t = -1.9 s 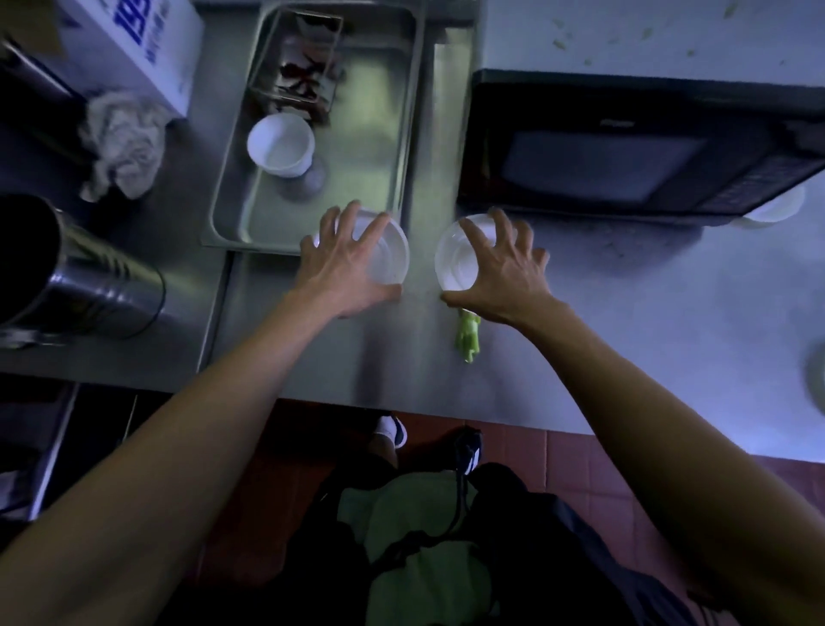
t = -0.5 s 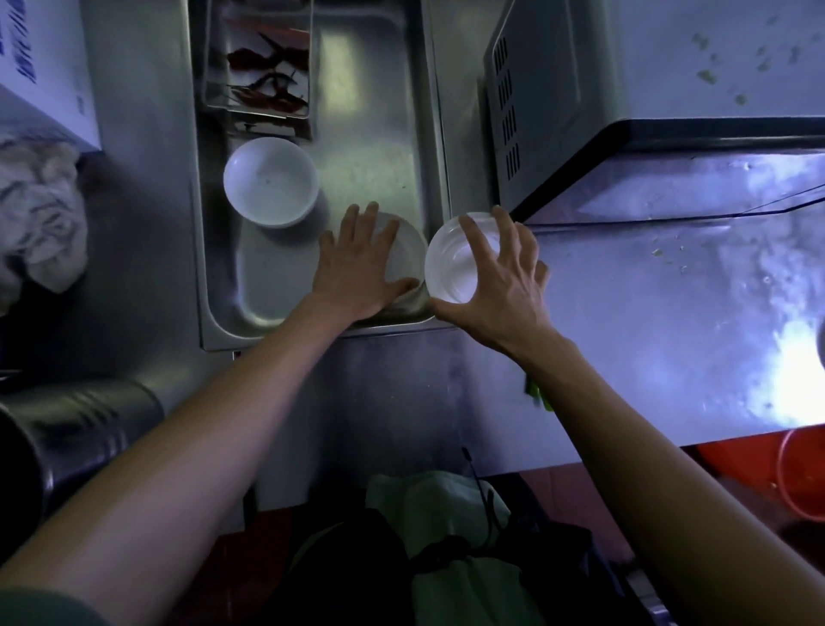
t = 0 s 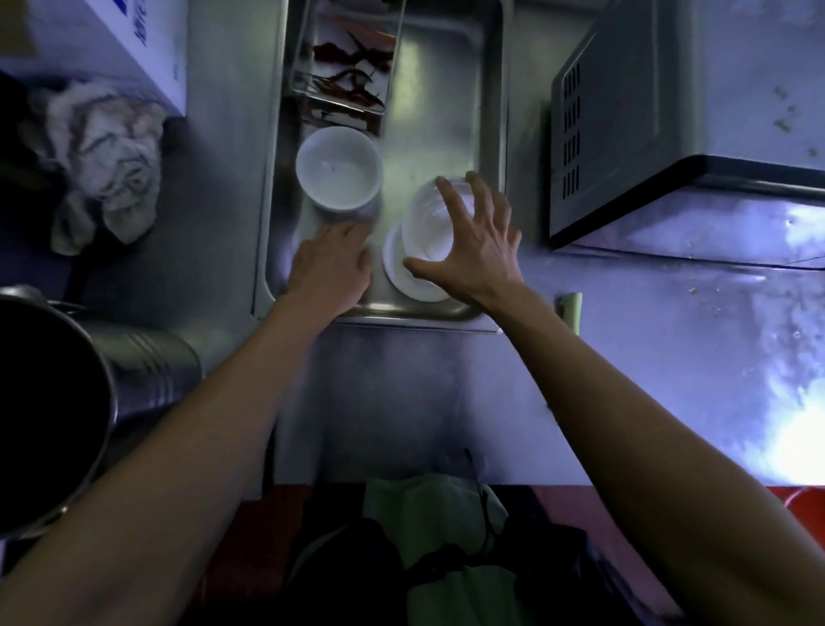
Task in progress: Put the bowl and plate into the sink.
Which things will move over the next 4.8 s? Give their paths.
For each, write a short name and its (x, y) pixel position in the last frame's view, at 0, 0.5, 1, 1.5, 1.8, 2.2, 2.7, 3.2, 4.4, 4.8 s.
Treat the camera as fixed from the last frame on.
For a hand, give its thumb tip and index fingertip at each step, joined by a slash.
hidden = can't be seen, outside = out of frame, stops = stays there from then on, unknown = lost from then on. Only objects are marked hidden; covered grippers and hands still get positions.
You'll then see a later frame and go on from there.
small white plate: (447, 226) (419, 249) stops
left hand: (364, 253)/(367, 227) (349, 261)/(353, 240) (368, 263)/(368, 237) (544, 317)/(546, 279) (700, 406)/(708, 365) outside outside outside outside outside
right hand: (406, 264)/(444, 179) (391, 285)/(411, 213) (407, 267)/(433, 204) (595, 350)/(608, 302) (757, 448)/(774, 407) outside outside outside outside outside

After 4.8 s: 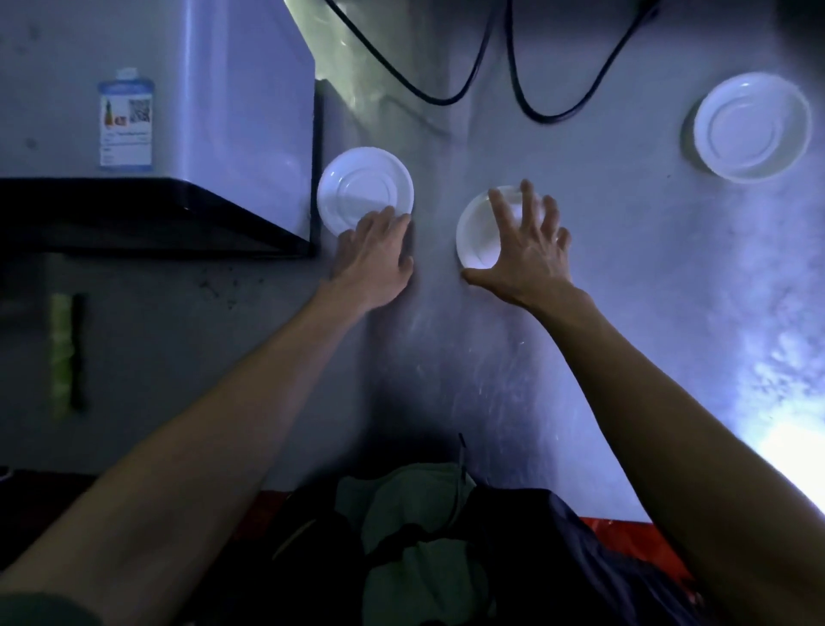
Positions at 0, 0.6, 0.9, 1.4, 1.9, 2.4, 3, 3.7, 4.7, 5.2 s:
small white plate: (500, 231) (508, 219) (507, 221) (500, 303) (310, 393) (83, 493) outside outside outside outside
small white plate: (365, 192) (393, 194) (400, 203) (394, 312) (212, 426) (11, 543) outside outside outside outside
left hand: (407, 258)/(402, 223) (428, 237)/(407, 158) (432, 250)/(417, 168) (420, 364)/(416, 277) (254, 466)/(214, 390) (59, 571)/outside outside outside outside outside
right hand: (464, 274)/(497, 192) (467, 255)/(506, 178) (470, 261)/(504, 183) (462, 345)/(493, 267) (285, 449)/(282, 366) (86, 553)/(31, 479) outside outside outside outside

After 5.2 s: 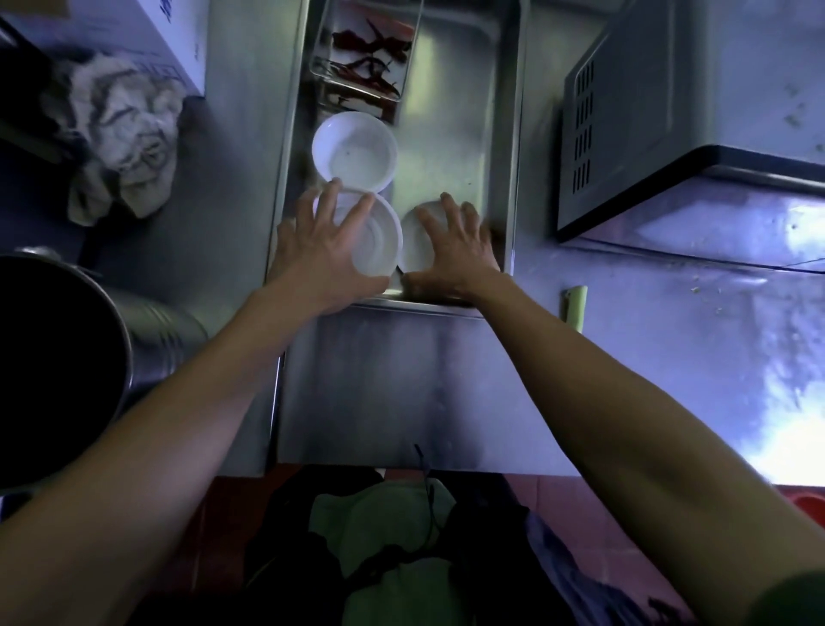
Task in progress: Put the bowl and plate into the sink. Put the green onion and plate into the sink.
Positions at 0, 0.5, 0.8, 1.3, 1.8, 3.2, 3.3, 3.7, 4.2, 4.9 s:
small white plate: (356, 236) (374, 238) (434, 242) (445, 244) stops
left hand: (386, 282)/(367, 198) (408, 284)/(393, 202) (460, 287)/(459, 206) (471, 287)/(467, 219) (474, 275)/(468, 228) (820, 517)/(824, 475) outside outside outside outside
right hand: (405, 277)/(422, 209) (448, 261)/(457, 211) (506, 280)/(521, 236) (539, 306)/(556, 268) (559, 329)/(571, 287) outside outside outside outside outside

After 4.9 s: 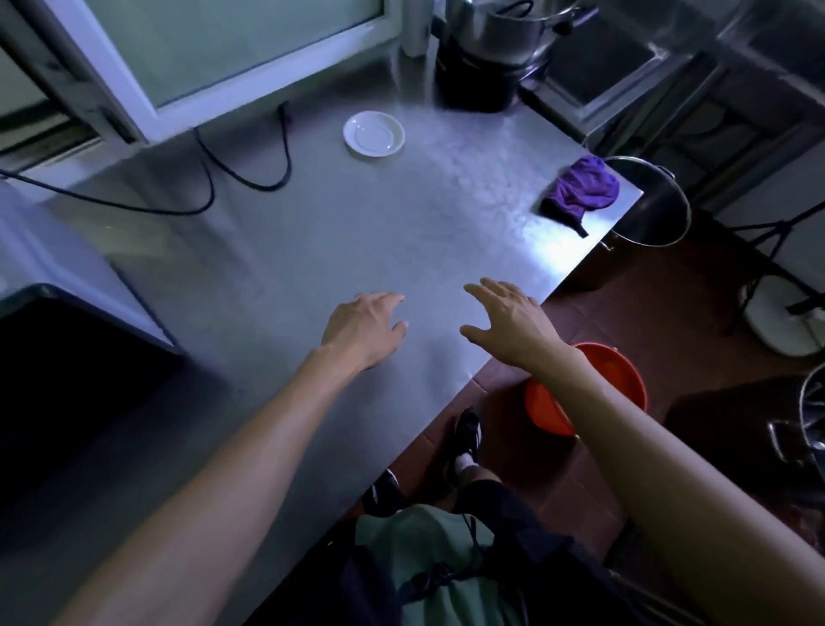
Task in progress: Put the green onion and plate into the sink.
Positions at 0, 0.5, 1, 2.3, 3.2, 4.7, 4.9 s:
small white plate: (374, 133) (374, 133) (374, 133) (357, 162) (287, 444) (52, 606) (37, 610)
left hand: (404, 318)/(397, 293) (356, 265)/(344, 245) (370, 200)/(354, 190) (335, 185)/(317, 180) (263, 554)/(218, 554) outside outside
right hand: (463, 327)/(470, 283) (411, 262)/(405, 224) (402, 190)/(393, 157) (350, 188)/(330, 142) (313, 505)/(226, 452) outside outside

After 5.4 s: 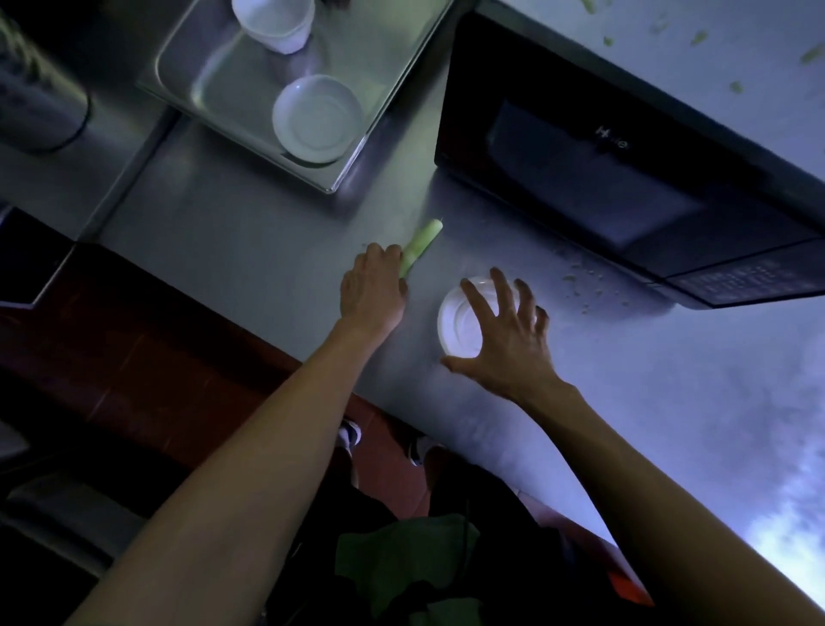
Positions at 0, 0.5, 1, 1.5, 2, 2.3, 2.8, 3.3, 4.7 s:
small white plate: (481, 321) (383, 257) (281, 177) (292, 94) (315, 115) (314, 107) stops
green onion stalk: (407, 257) (276, 224) (166, 156) (194, 48) (240, 58) (242, 49) (267, 65) (317, 83) (308, 92)
left hand: (402, 278)/(395, 260) (246, 250)/(251, 223) (126, 183)/(135, 154) (158, 65)/(167, 31) (207, 62)/(226, 37) (209, 50)/(227, 30) (241, 67)/(257, 48) (301, 85)/(319, 68) (210, 104)/(231, 77)
right hand: (441, 363)/(470, 280) (326, 293)/(372, 207) (227, 212)/(267, 118) (246, 120)/(295, 45) (267, 131)/(314, 71) (266, 123)/(316, 63) (289, 80)/(332, 43) (334, 102)/(352, 73) (261, 122)/(294, 101)

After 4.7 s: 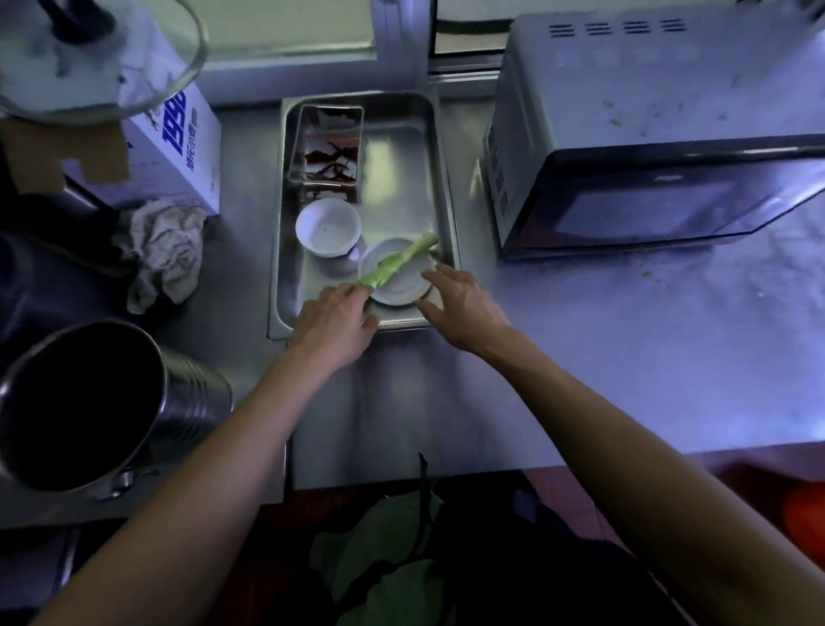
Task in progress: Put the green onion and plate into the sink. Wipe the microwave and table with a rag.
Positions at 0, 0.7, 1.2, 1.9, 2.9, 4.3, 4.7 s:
left hand: (374, 317)/(369, 290) (469, 390)/(472, 351) (681, 453)/(678, 411) outside outside outside outside
right hand: (422, 305)/(427, 278) (551, 421)/(572, 382) (731, 509)/(747, 469) outside outside outside outside

